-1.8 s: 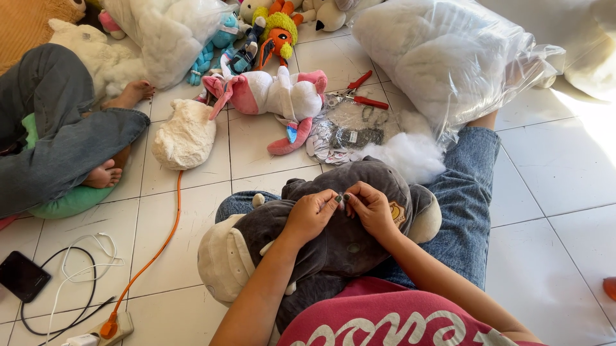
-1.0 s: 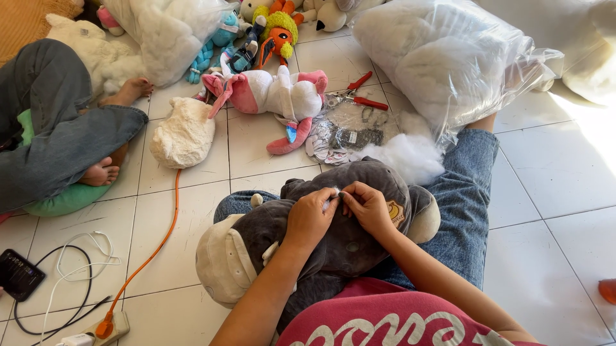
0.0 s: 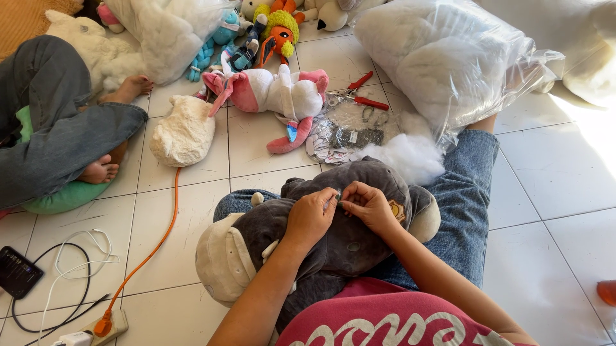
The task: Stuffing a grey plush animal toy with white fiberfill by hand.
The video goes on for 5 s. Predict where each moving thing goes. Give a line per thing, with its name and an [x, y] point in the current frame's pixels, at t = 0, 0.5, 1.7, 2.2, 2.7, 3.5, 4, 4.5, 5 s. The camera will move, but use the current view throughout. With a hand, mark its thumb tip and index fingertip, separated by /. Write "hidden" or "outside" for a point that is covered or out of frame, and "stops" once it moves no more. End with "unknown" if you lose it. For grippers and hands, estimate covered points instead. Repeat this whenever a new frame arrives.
small tuft of white fiberfill: [331, 202] [338, 200] [342, 190] [335, 199] [331, 206] [334, 204] [335, 203] [336, 204] [331, 205]
left hand: [334, 196]/[337, 200] [336, 197]/[340, 202] [340, 204]/[345, 186] [338, 199]/[341, 194] [339, 201]/[344, 199] [337, 201]/[343, 199] [339, 202]/[343, 201] [339, 205]/[340, 202] [338, 212]/[338, 197]
right hand: [342, 203]/[343, 197] [342, 203]/[341, 193] [345, 192]/[344, 195] [345, 195]/[344, 197] [346, 196]/[347, 183] [349, 198]/[346, 195] stops

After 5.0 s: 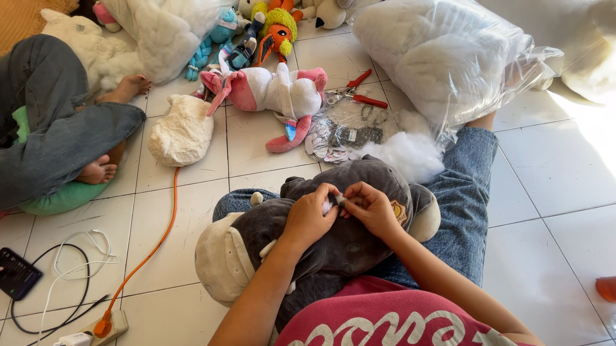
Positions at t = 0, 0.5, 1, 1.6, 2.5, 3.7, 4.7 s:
small tuft of white fiberfill: [329, 204] [320, 201] [319, 200] [320, 199] [322, 200] [312, 193] [329, 190]
left hand: [337, 211]/[337, 196] [331, 206]/[330, 199] [330, 203]/[331, 196] [332, 202]/[331, 197] [333, 201]/[334, 197] [333, 191]/[327, 191] [334, 195]/[318, 183]
right hand: [343, 204]/[345, 197] [340, 253]/[335, 251] [347, 239]/[347, 242] [338, 274]/[349, 243] [346, 279]/[355, 253] [351, 277]/[356, 263] [329, 197]/[328, 190]

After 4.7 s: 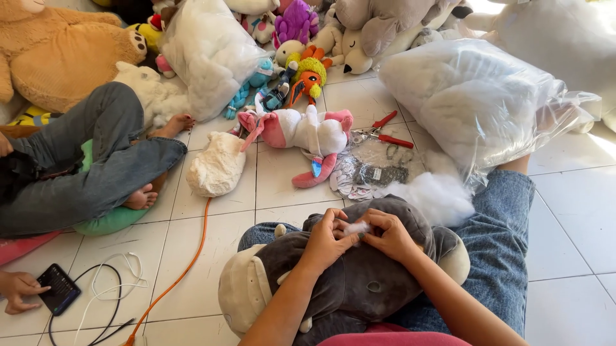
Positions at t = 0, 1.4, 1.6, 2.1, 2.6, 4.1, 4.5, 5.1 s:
left hand: [360, 234]/[345, 221] [357, 240]/[358, 230] [362, 238]/[358, 235] [358, 230]/[360, 245] [364, 233]/[356, 216] [357, 228]/[357, 217] [364, 236]/[366, 231] [369, 237]/[371, 238]
right hand: [355, 235]/[354, 228] [364, 237]/[359, 230] [369, 230]/[367, 229] [363, 231]/[363, 231] [367, 227]/[364, 227] [364, 222]/[365, 215] [370, 226]/[372, 226] [371, 238]/[367, 235]

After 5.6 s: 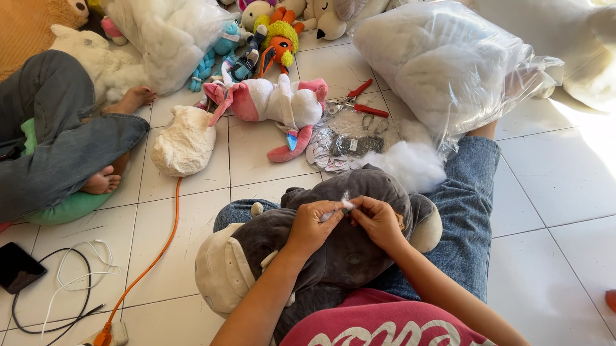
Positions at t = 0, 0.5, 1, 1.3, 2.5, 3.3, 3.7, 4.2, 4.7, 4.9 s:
small tuft of white fiberfill: [338, 209] [333, 210] [336, 213] [337, 212] [338, 211] [336, 213] [342, 214] [338, 224] [310, 224] [305, 216]
left hand: [343, 207]/[345, 207] [339, 204]/[342, 204] [348, 211]/[349, 222] [346, 208]/[349, 212] [345, 214]/[353, 201] [348, 216]/[355, 211] [341, 217]/[352, 200] [346, 219]/[350, 219] [333, 225]/[333, 217] [323, 213]/[325, 208]
right hand: [353, 211]/[347, 208] [350, 209]/[347, 211] [350, 207]/[346, 206] [346, 210]/[346, 214] [352, 206]/[352, 211] [351, 206]/[351, 211] [354, 206]/[353, 210] [352, 220]/[351, 211] [355, 250]/[360, 246] [356, 261]/[355, 263]

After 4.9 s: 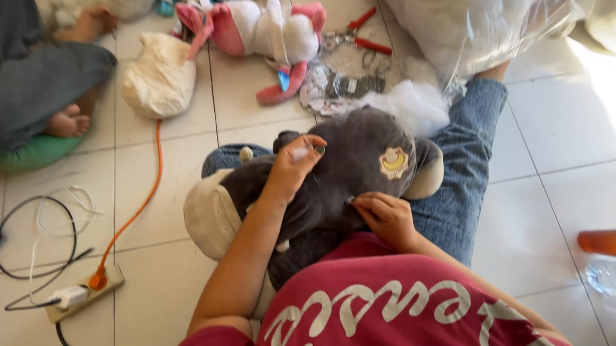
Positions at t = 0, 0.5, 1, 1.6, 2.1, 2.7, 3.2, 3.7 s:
grey plush animal toy: [314, 186] [316, 179] [318, 176] [318, 181] [319, 178] [322, 182] [330, 189] [318, 195]
small tuft of white fiberfill: [300, 154] [303, 150] [303, 148] [310, 150] [304, 146] [295, 149] [305, 145] [314, 142]
left hand: [321, 150]/[323, 144] [327, 147]/[328, 141] [325, 148]/[327, 144] [333, 148]/[334, 142] [305, 135]/[321, 126] [299, 129]/[309, 128] [326, 129]/[336, 135] [319, 142]/[322, 136]
right hand: [355, 202]/[354, 204] [347, 213]/[338, 201] [345, 223]/[348, 211] [341, 234]/[352, 226] [360, 217]/[352, 204] [436, 180]/[435, 150] [447, 233]/[443, 169] [327, 136]/[324, 127]

